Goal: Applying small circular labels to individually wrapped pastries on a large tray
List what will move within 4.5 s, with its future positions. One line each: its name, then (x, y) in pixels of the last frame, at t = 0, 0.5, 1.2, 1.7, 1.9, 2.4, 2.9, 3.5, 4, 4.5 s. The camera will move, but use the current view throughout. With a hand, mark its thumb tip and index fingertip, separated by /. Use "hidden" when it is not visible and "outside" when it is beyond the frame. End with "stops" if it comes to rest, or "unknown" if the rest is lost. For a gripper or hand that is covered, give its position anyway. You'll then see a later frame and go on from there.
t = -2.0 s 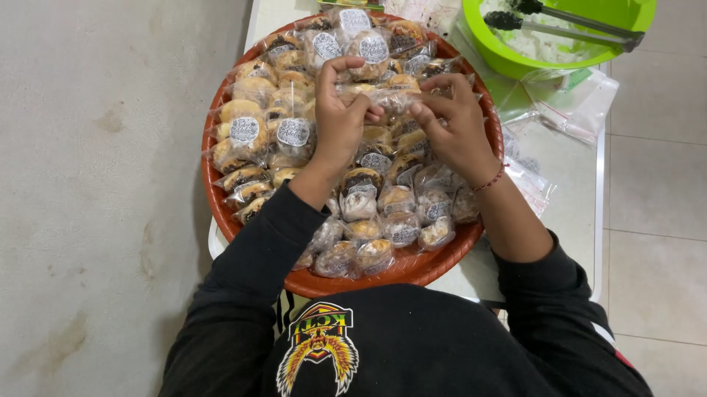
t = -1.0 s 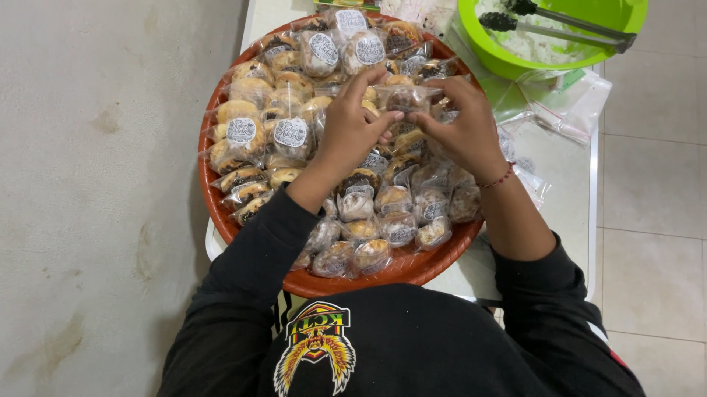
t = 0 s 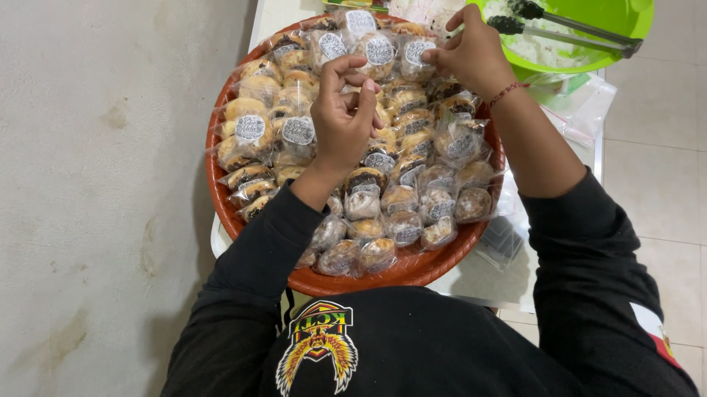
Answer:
wrapped sugar-dusted pastry with round label: (457, 142) (457, 142) (454, 141) (447, 113) (436, 109) (418, 116) (412, 112) (411, 113) (415, 118) (419, 113)
left hand: (371, 83)/(365, 66) (382, 85)/(377, 70) (390, 91)/(383, 73) (423, 124)/(428, 99) (423, 120)/(424, 90) (417, 113)/(414, 97) (409, 105)/(404, 89) (411, 108)/(406, 92) (415, 111)/(401, 94) (403, 98)/(405, 93)
right hand: (423, 54)/(448, 33) (485, 88)/(464, 85) (457, 159)/(458, 136) (446, 130)/(440, 108) (435, 126)/(435, 115) (427, 110)/(422, 97) (447, 106)/(487, 60) (421, 122)/(508, 52) (433, 104)/(441, 90) (416, 120)/(430, 95)

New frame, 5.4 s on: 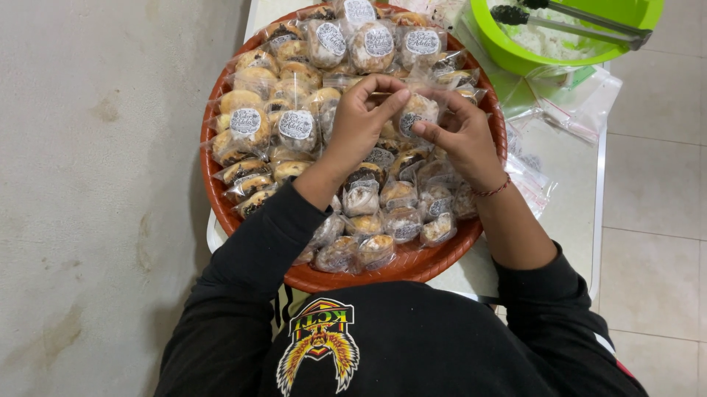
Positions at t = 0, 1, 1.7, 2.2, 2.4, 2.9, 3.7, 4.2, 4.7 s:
wrapped sugar-dusted pastry with round label: (415, 116) (405, 113) (410, 117) (416, 110) (416, 112) (416, 118) (415, 125) stops
left hand: (407, 95)/(405, 94) (393, 87)/(392, 91) (401, 90)/(398, 99) (395, 90)/(394, 96) (401, 91)/(401, 86) (413, 103)/(414, 106) (415, 106)/(412, 108) (411, 109)/(409, 114) (420, 114)/(418, 116)
right hand: (414, 126)/(419, 95) (420, 120)/(482, 46) (430, 104)/(433, 105) (450, 94)/(451, 99) (449, 94)/(449, 100) (468, 83)/(460, 86) (423, 94)/(426, 105) (418, 115)/(420, 113) (429, 118)/(433, 120)

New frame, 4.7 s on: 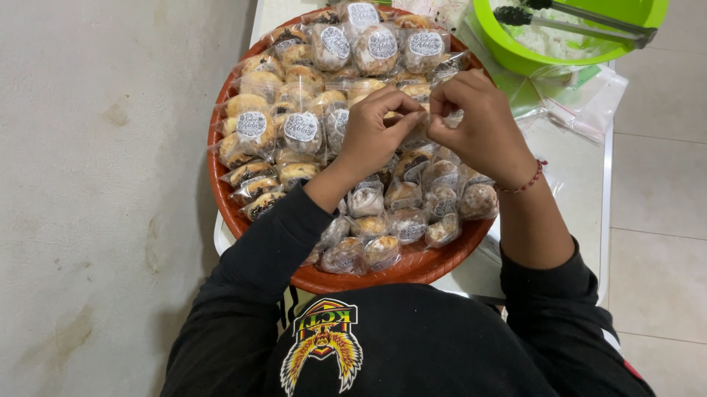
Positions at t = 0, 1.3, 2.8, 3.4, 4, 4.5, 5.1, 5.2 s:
wrapped sugar-dusted pastry with round label: (418, 130) (403, 109) (414, 107) (413, 101) (412, 107) (412, 104) (413, 108) (412, 112)
left hand: (424, 116)/(422, 118) (390, 84)/(391, 91) (395, 88)/(394, 93) (394, 84)/(393, 89) (404, 95)/(398, 92) (398, 89)/(393, 97) (400, 89)/(385, 109) (397, 92)/(378, 111)
right hand: (433, 120)/(437, 121) (549, 106)/(533, 103) (438, 90)/(472, 77) (436, 102)/(439, 79) (427, 101)/(423, 91) (428, 96)/(435, 105) (429, 94)/(445, 113) (428, 95)/(446, 114)

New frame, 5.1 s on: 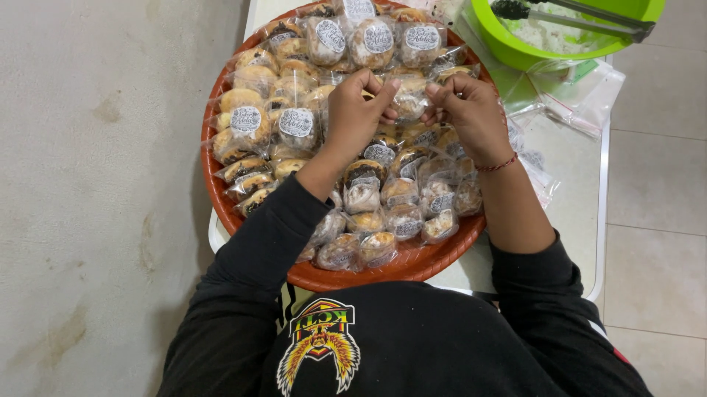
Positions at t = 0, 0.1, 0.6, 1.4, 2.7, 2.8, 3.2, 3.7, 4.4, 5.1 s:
wrapped sugar-dusted pastry with round label: (410, 103) (408, 106) (411, 112) (408, 111) (458, 72) stops
left hand: (396, 83)/(381, 103) (393, 86)/(374, 106) (395, 96)/(378, 111) (404, 90)/(403, 103) (377, 84)/(382, 82) (377, 83)/(385, 81) (376, 81)/(382, 77) (375, 80)/(381, 76) (334, 75)/(338, 73) (335, 71)/(339, 66)
right hand: (426, 88)/(441, 108) (424, 89)/(443, 108) (429, 103)/(440, 118) (422, 95)/(413, 110) (466, 81)/(483, 57) (468, 74)/(479, 55) (465, 66)/(480, 52) (515, 50)/(522, 42) (572, 103)/(582, 118) (574, 105)/(596, 115)

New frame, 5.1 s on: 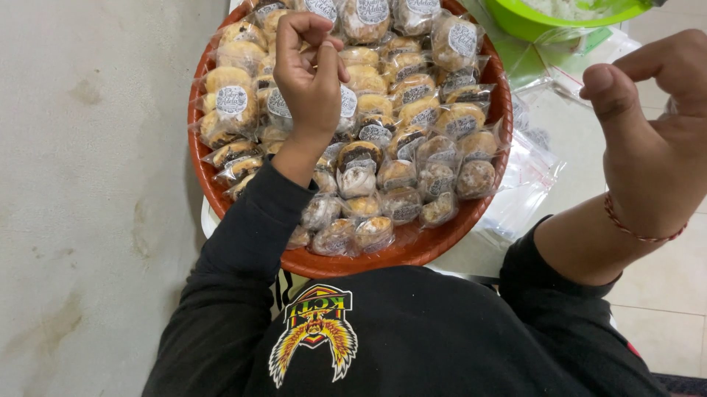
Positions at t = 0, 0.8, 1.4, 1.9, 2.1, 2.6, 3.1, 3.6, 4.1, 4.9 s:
wrapped sugar-dusted pastry with round label: (341, 108) (341, 108) (341, 108) (341, 108) (341, 108) (341, 104) (382, 84) (391, 81) (393, 64) (394, 72)
left hand: (325, 39)/(328, 32) (325, 37)/(329, 30) (325, 35)/(330, 29) (329, 38)/(332, 27) (341, 32)/(343, 33) (335, 57)/(318, 47) (380, 55)/(376, 51) (382, 53)/(382, 34) (384, 36)/(379, 29) (371, 35)/(369, 41)
right hand: (590, 71)/(613, 83) (572, 68)/(586, 85) (572, 67)/(590, 84) (567, 63)/(592, 83) (504, 65)/(526, 77) (400, 78)/(403, 79) (380, 109)/(392, 73) (387, 88)/(383, 68) (393, 77)/(400, 55) (414, 50)/(404, 46)

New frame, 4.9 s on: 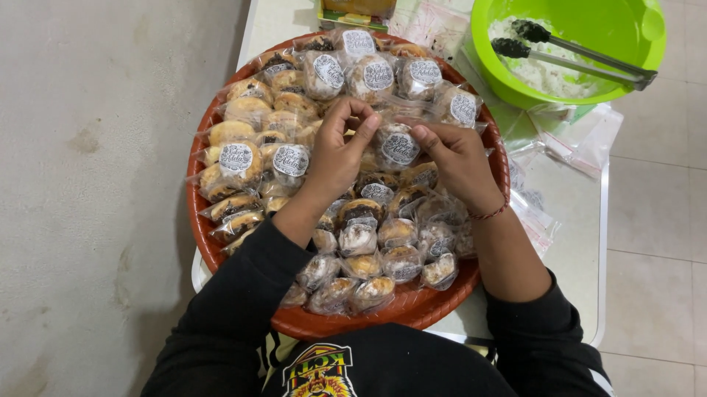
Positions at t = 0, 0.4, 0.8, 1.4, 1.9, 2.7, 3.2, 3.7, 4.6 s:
wrapped sugar-dusted pastry with round label: (398, 146) (394, 144) (386, 139) (390, 145) (393, 151) (388, 179) (384, 182) (382, 179) (384, 168)
left hand: (378, 115)/(376, 118) (401, 139)/(393, 120) (390, 130)/(385, 119) (396, 137)/(388, 127) (387, 123)/(392, 114) (405, 140)/(409, 155) (405, 146)/(406, 160) (399, 139)/(399, 152) (389, 132)/(389, 144)
right hand: (417, 127)/(407, 122) (412, 123)/(405, 108) (413, 137)/(472, 61) (404, 143)/(436, 77) (406, 141)/(431, 83) (412, 127)/(402, 133) (405, 142)/(407, 141) (417, 127)/(412, 125) (435, 132)/(434, 132)

